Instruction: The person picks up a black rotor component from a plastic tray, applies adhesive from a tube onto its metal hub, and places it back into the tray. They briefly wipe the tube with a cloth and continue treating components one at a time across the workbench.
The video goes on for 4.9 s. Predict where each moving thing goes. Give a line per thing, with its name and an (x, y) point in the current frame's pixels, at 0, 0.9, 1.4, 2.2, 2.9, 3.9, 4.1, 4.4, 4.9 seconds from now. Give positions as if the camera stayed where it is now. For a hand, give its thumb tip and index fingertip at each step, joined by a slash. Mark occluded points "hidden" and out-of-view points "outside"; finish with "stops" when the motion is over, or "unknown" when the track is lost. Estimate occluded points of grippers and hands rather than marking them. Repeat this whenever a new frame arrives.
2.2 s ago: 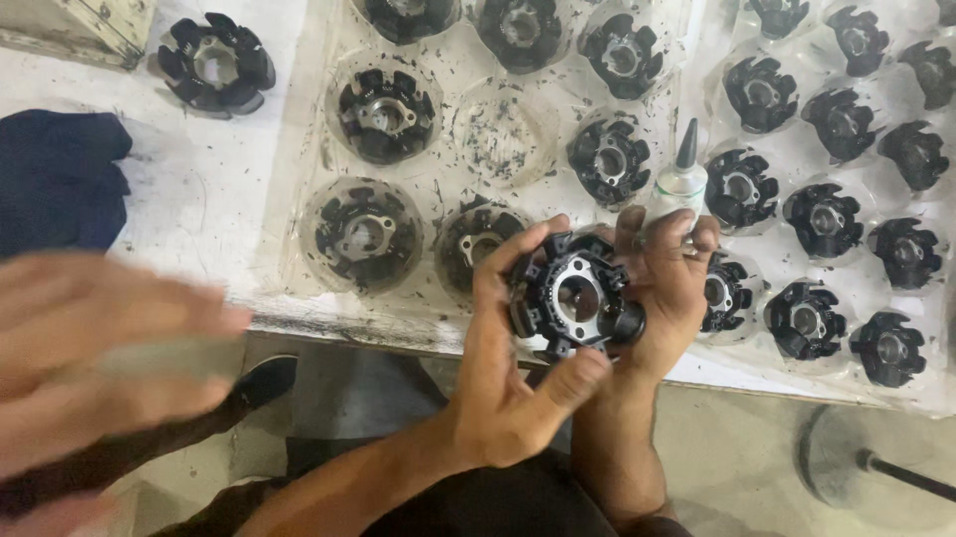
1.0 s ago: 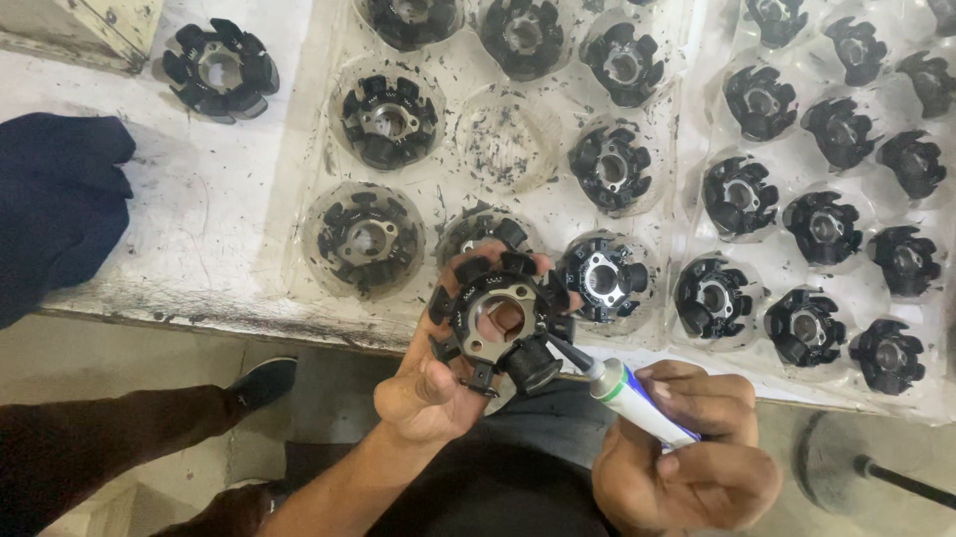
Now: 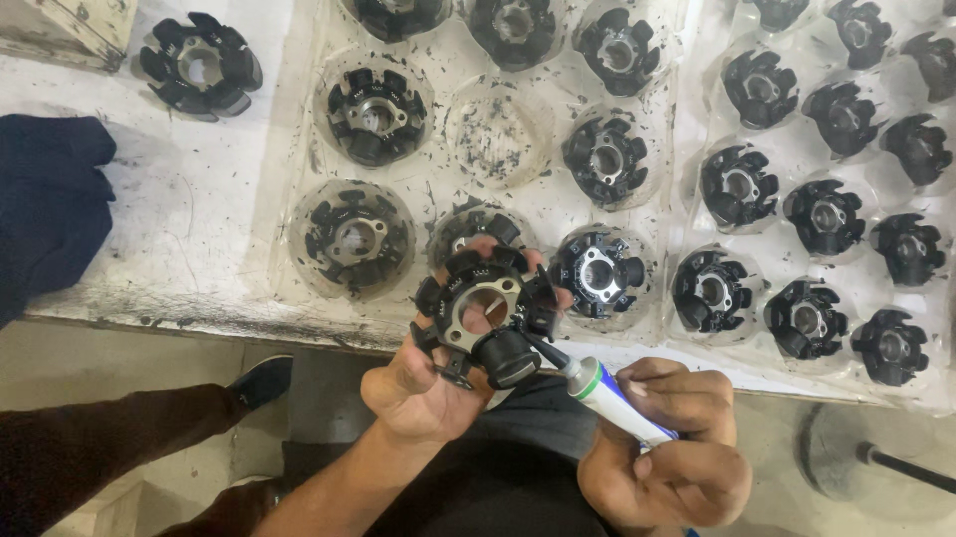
adhesive tube with black nozzle: (612, 398) (676, 356) (659, 352) (667, 354) (599, 283) (645, 342) (643, 345) (640, 347) (626, 371)
black rotor with metal hub: (485, 312) (502, 127) (501, 137) stops
black rotor with metal hub: (478, 240) (478, 240) (478, 240) (478, 240) (469, 272) (447, 251) (450, 258) (465, 272) (456, 264)
left hand: (417, 357)/(495, 243) (509, 171)/(494, 83) (493, 164)/(488, 101) (514, 304)/(467, 263) (492, 321)/(463, 277) (363, 236)/(411, 187) (371, 240)/(401, 199) (388, 250)/(442, 204) (378, 248)/(425, 198)
right hand: (609, 381)/(666, 432) (674, 367)/(714, 404) (662, 367)/(696, 400) (667, 368)/(699, 399) (601, 301)/(634, 321) (651, 358)/(682, 383) (648, 361)/(677, 388) (646, 363)/(677, 391) (624, 378)/(671, 408)

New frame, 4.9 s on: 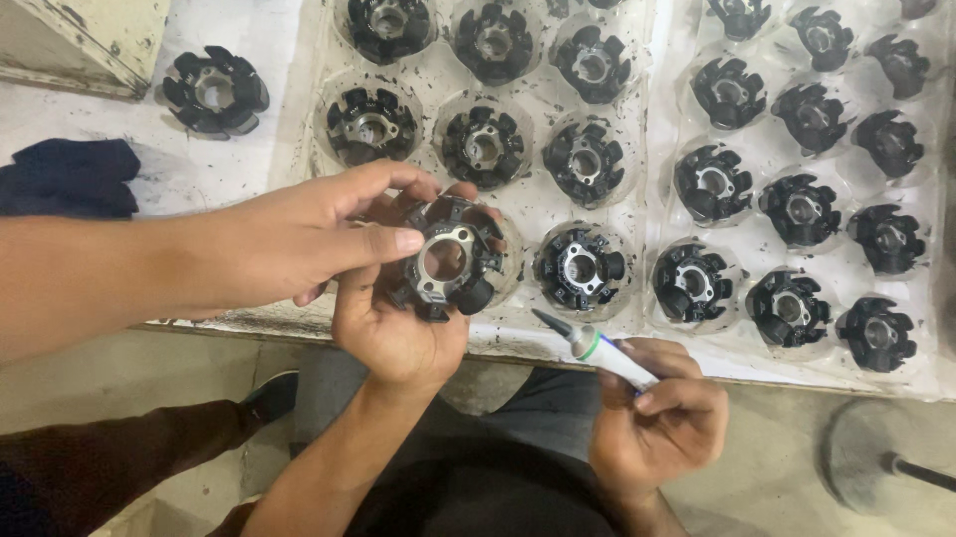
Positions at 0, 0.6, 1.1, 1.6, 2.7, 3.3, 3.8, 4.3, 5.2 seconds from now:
adhesive tube with black nozzle: (609, 357) (551, 335) (546, 337) (550, 339) (560, 347) (558, 351) (656, 334) (750, 338) (740, 343)
black rotor with metal hub: (445, 258) (444, 268) (447, 270) (448, 270) (449, 281) (449, 282) (477, 239) (481, 260) (471, 248)
black rotor with metal hub: (580, 268) (580, 268) (580, 268) (580, 268) (580, 268) (580, 268) (580, 268) (580, 268) (586, 298)
left hand: (370, 241)/(413, 196) (383, 270)/(439, 219) (392, 271)/(450, 225) (390, 271)/(449, 224) (386, 260)/(443, 229) (395, 262)/(449, 231) (460, 195)/(480, 182) (464, 250)/(481, 225) (595, 363)/(574, 306)
right hand: (608, 363)/(653, 389) (571, 356)/(582, 372) (566, 340)/(576, 368) (571, 345)/(581, 372) (566, 338)/(589, 383) (567, 346)/(585, 384) (640, 333)/(690, 375) (738, 345)/(785, 390) (732, 352)/(758, 392)

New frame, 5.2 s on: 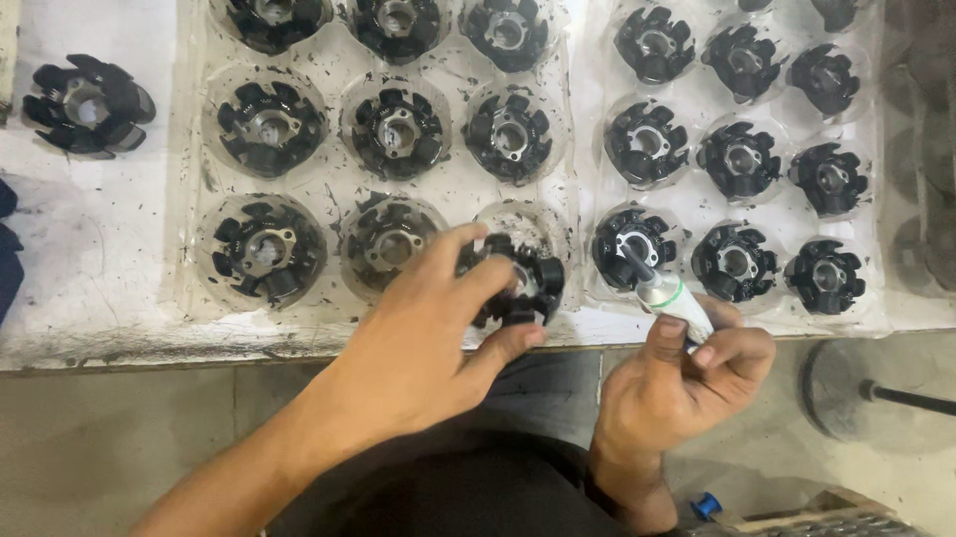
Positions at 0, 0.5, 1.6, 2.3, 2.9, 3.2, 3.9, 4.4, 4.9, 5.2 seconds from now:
adhesive tube with black nozzle: (677, 304) (569, 307) (497, 326) (501, 328) (501, 337) (506, 339) (516, 341) (519, 340) (520, 337) (652, 338)
black rotor with metal hub: (511, 279) (311, 234) (342, 273) (339, 272) (356, 267) (364, 268) (374, 282) (378, 282) (386, 281) (453, 241)
left hand: (530, 345)/(506, 288) (243, 240)/(305, 165) (295, 277)/(377, 223) (295, 267)/(373, 217) (280, 250)/(348, 204) (284, 250)/(351, 199) (300, 264)/(367, 225) (312, 261)/(385, 227) (324, 255)/(389, 225) (418, 185)/(469, 177)
right hand: (667, 316)/(700, 352) (561, 316)/(604, 340) (518, 314)/(530, 360) (518, 316)/(532, 357) (519, 318)/(536, 369) (518, 323)/(540, 375) (527, 325)/(551, 378) (523, 324)/(549, 372) (530, 325)/(563, 368) (634, 335)/(694, 372)

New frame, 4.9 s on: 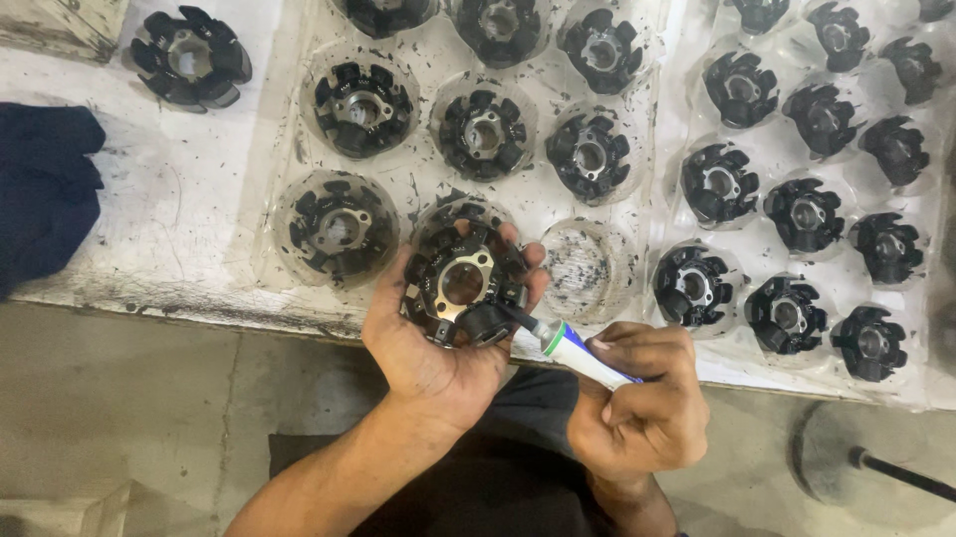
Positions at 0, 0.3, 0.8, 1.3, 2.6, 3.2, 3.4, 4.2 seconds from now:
adhesive tube with black nozzle: (583, 358) (721, 382) (766, 387) (748, 378) (580, 393) (577, 382) stops
black rotor with metal hub: (463, 282) (540, 255) (584, 275) (578, 268) stops
black rotor with metal hub: (589, 155) (589, 155) (589, 155) (598, 150) (460, 307) (449, 294) stops
left hand: (398, 245)/(469, 227) (510, 193)/(556, 192) (576, 234)/(603, 210) (595, 124)/(612, 103) (443, 332)/(475, 274) (454, 323)/(481, 266) (451, 321)/(481, 263) (404, 287)/(458, 244)
right hand: (592, 348)/(625, 397) (707, 377)/(757, 422) (758, 390)/(800, 437) (738, 381)/(761, 425) (597, 390)/(613, 436) (592, 378)/(607, 423) (592, 384)/(608, 421) (598, 382)/(613, 427)

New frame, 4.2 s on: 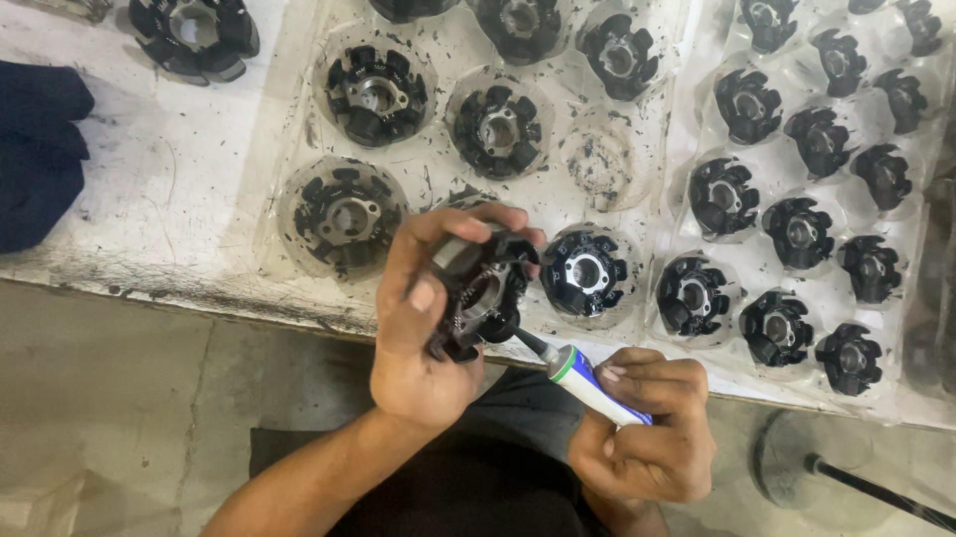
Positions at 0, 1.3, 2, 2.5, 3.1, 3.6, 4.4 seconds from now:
adhesive tube with black nozzle: (589, 385) (598, 376) (721, 423) (709, 394) (658, 354) (587, 396) (579, 402)
black rotor with metal hub: (481, 294) (488, 290) (621, 153) (602, 161) stops
black rotor with metal hub: (411, 3) (411, 3) (411, 3) (413, 86) (416, 213) (503, 309) (513, 307)
left hand: (427, 283)/(479, 242) (424, 256)/(488, 236) (630, 98)/(624, 98) unknown
right hand: (602, 387)/(618, 433) (606, 362)/(630, 414) (723, 412)/(757, 470) (702, 396)/(729, 438) (654, 367)/(680, 392) (582, 395)/(631, 428) (585, 414)/(606, 451)

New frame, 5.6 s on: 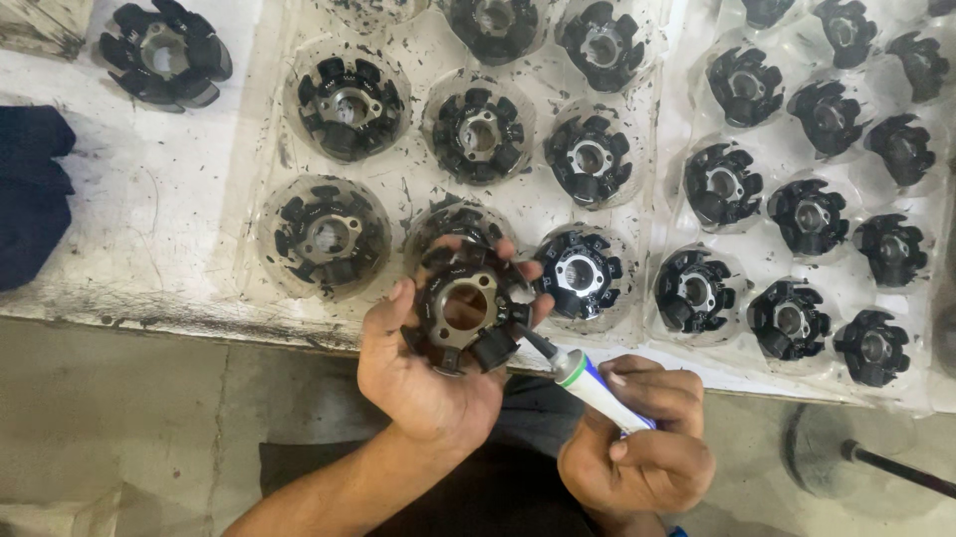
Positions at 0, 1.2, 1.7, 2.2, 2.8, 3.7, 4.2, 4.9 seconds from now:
adhesive tube with black nozzle: (596, 392) (583, 381) (612, 382) (588, 365) (454, 358) (252, 271) (253, 291) (279, 312)
dark blue cloth: (33, 191) (33, 191) (33, 191) (33, 191) outside (117, 272) (148, 308) (155, 327)
black rotor with metal hub: (465, 306) (469, 304) (417, 134) outside stops
left hand: (398, 286)/(457, 243) (407, 266)/(471, 246) unknown
right hand: (597, 381)/(632, 429) (591, 375)/(619, 420) (605, 382)/(654, 419) (582, 365)/(632, 395) (449, 365)/(498, 386) (259, 278)/(284, 262) (252, 302)/(278, 275) (342, 322)/(332, 294)

